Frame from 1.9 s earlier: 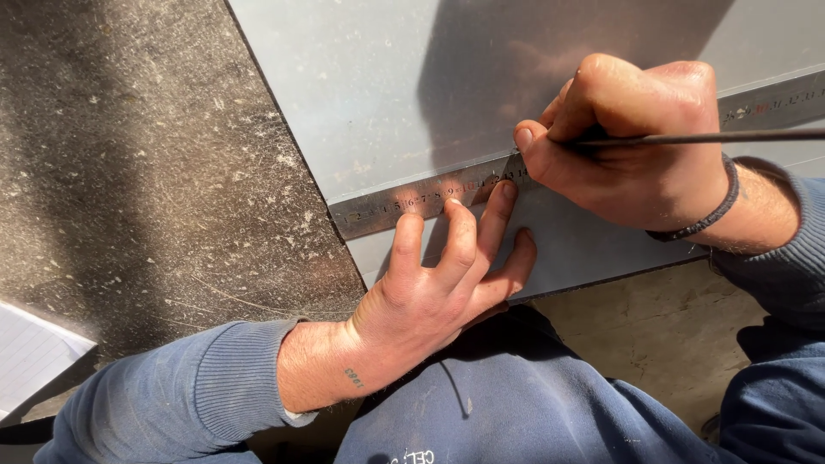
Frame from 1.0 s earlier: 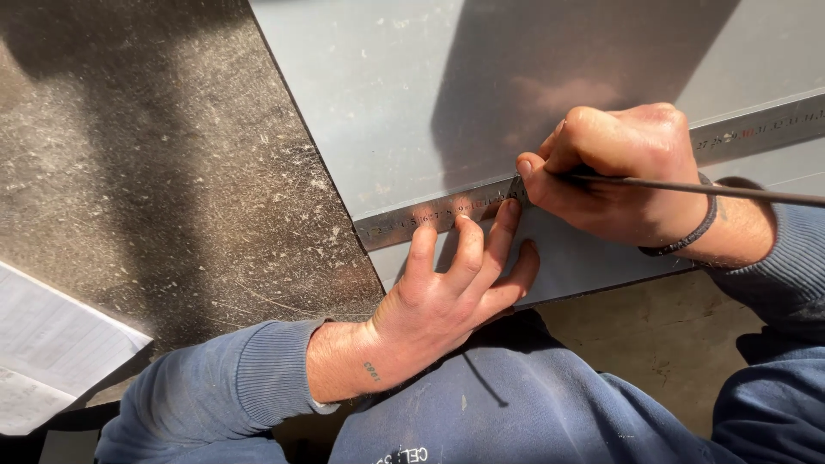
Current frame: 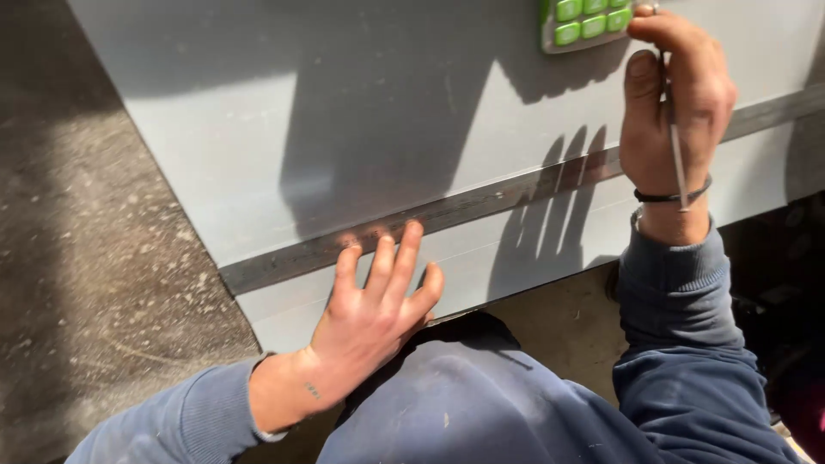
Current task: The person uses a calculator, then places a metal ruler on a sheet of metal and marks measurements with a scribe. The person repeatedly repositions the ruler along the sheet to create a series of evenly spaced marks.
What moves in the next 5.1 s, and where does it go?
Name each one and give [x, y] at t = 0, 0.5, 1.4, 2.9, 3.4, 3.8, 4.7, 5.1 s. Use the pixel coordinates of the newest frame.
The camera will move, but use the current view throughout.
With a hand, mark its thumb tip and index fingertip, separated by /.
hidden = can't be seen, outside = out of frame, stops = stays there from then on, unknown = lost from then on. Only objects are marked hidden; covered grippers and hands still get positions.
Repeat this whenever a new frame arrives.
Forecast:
thin metal scribe: [672, 116] [651, 138] [493, 151] [484, 172] [487, 178] [485, 181] stops
long steel ruler: [477, 202] [479, 196] [408, 206] [413, 210] stops
left hand: [424, 301]/[426, 266] [433, 298]/[429, 257] [425, 285]/[433, 243] [425, 283]/[433, 244] [426, 283]/[429, 244] [425, 285]/[430, 244] [422, 279]/[421, 243] [423, 279]/[422, 242]
right hand: [656, 36]/[653, 22] [622, 83]/[610, 62] [394, 180]/[426, 173] [396, 178]/[423, 183] [399, 178]/[425, 183] [399, 183]/[427, 187] [403, 177]/[431, 178] [408, 182]/[434, 182]

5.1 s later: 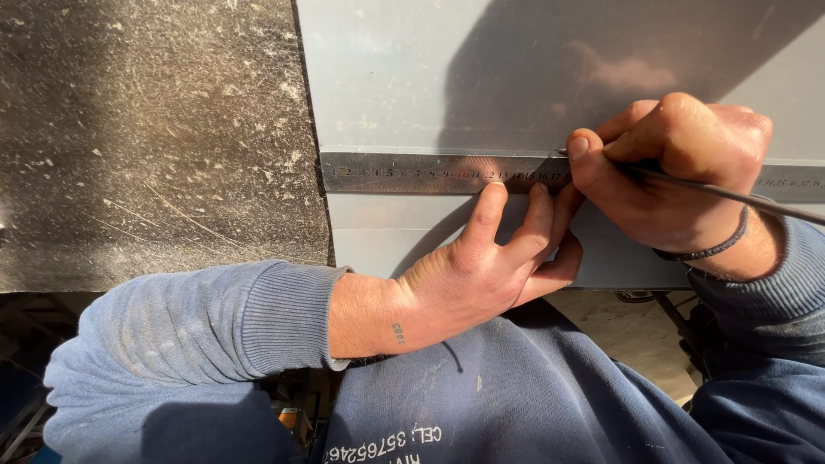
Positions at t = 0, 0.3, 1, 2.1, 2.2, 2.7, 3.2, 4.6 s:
thin metal scribe: [709, 189] [711, 194] [708, 193] [754, 153] outside outside outside outside
long steel ruler: [554, 174] [552, 175] [553, 172] [582, 168] [601, 170] [658, 171] [635, 173] [605, 169]
left hand: [525, 261]/[551, 222] [525, 261]/[551, 223] [526, 262]/[552, 222] [529, 262]/[560, 225] [522, 263]/[557, 228] [537, 284]/[573, 238] [558, 275]/[580, 231] [549, 253]/[573, 232]
right hand: [578, 141]/[625, 157] [574, 138]/[618, 157] [579, 136]/[624, 159] [605, 119]/[666, 125] [697, 107]/[732, 104] outside [751, 156]/[734, 117] [639, 135]/[699, 142]

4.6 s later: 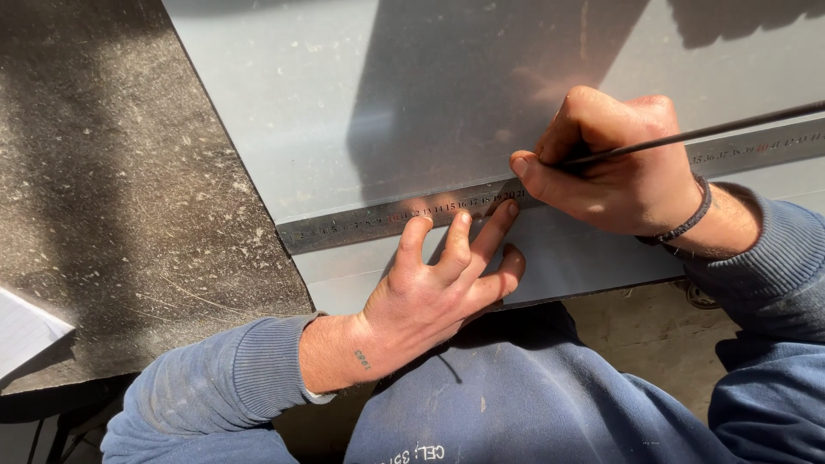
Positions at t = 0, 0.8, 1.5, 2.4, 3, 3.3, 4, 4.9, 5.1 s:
thin metal scribe: [677, 138] [677, 148] [653, 164] [636, 164] [631, 163] [624, 168] [612, 176] [616, 183] [622, 182]
long steel ruler: [513, 192] [507, 195] [501, 192] [495, 194] [492, 196] stops
right hand: [518, 162]/[566, 158] [518, 172]/[564, 168] [507, 169]/[552, 173] [499, 170]/[542, 175] [496, 171]/[541, 174] [494, 171]/[538, 174] [488, 174]/[530, 181] [487, 175]/[528, 182] [491, 168]/[528, 174]

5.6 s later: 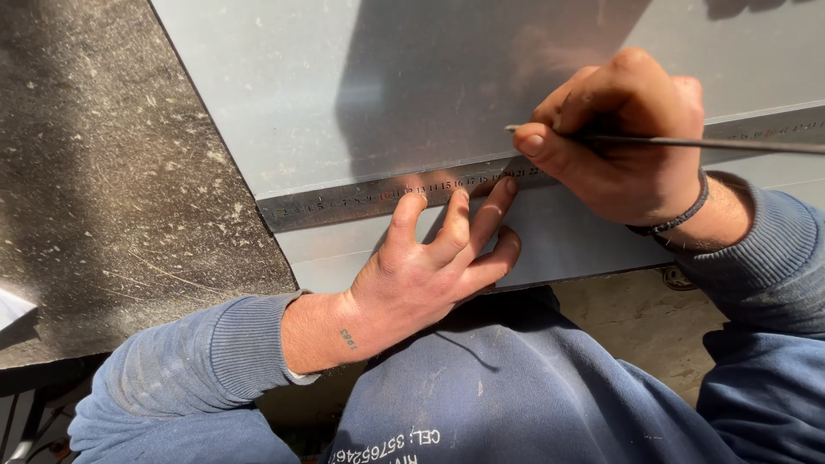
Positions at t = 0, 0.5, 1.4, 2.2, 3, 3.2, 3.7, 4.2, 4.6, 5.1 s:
thin metal scribe: [677, 142] outside [741, 101] [715, 120] [703, 131] [699, 134] [702, 134] [701, 141] stops
long steel ruler: [526, 169] [579, 163] [554, 167] [535, 162] stops
left hand: [480, 248]/[496, 228] [501, 274]/[507, 233] [498, 256]/[516, 230] [489, 237]/[502, 220] [489, 235]/[496, 217] stops
right hand: [523, 129]/[574, 121] outside [577, 143]/[608, 117] [549, 131]/[596, 133] [549, 131]/[596, 139] [547, 131]/[594, 139] [554, 121]/[601, 133] [549, 125]/[598, 139] [549, 123]/[595, 138] [551, 117]/[598, 135]

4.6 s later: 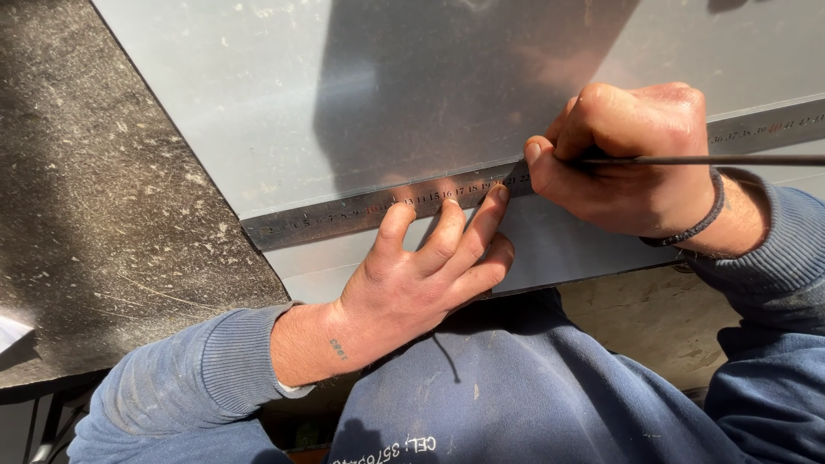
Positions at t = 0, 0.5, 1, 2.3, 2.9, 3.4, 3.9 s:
thin metal scribe: [690, 160] [689, 160] [713, 138] outside [779, 73] [766, 116] [743, 119]
long steel ruler: [520, 178] [519, 178] [511, 172] [609, 151] [546, 158] [538, 160] [536, 159]
left hand: [474, 250]/[482, 234] [473, 251]/[477, 236] [501, 263]/[508, 230] [517, 269]/[538, 223] [519, 246]/[532, 222] [519, 248]/[538, 219] [518, 247]/[537, 215]
right hand: [531, 138]/[579, 156] [533, 133]/[582, 153] [533, 130]/[581, 139] outside [573, 127]/[631, 127] [564, 127]/[618, 134] [558, 128]/[607, 134]

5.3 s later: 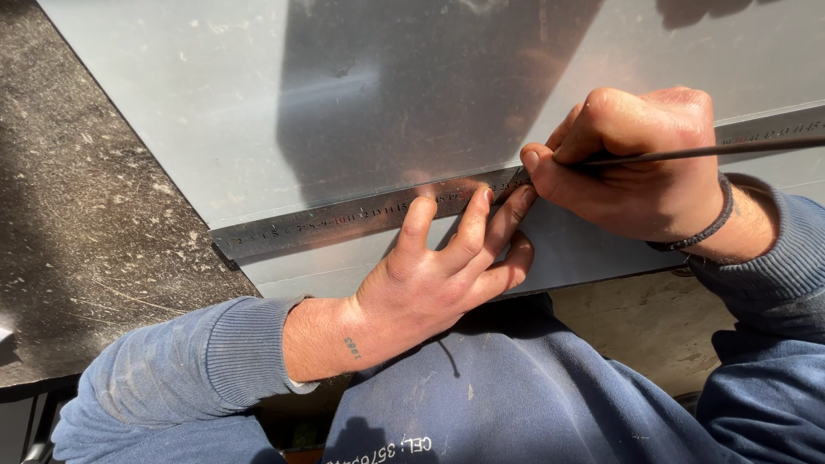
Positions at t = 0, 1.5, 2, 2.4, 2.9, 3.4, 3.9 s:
thin metal scribe: [686, 153] [685, 152] [683, 159] [680, 148] [689, 157] [702, 155] [755, 111]
left hand: [501, 265]/[503, 235] [498, 265]/[508, 231] [500, 266]/[504, 232] [497, 263]/[505, 233] [494, 267]/[506, 236] [493, 268]/[507, 239] [498, 279]/[520, 250]
right hand: [527, 150]/[574, 162] [522, 148]/[569, 159] [520, 150]/[566, 160] [524, 145]/[572, 159] [526, 151]/[573, 165] [525, 151]/[570, 163] [552, 162]/[602, 165]

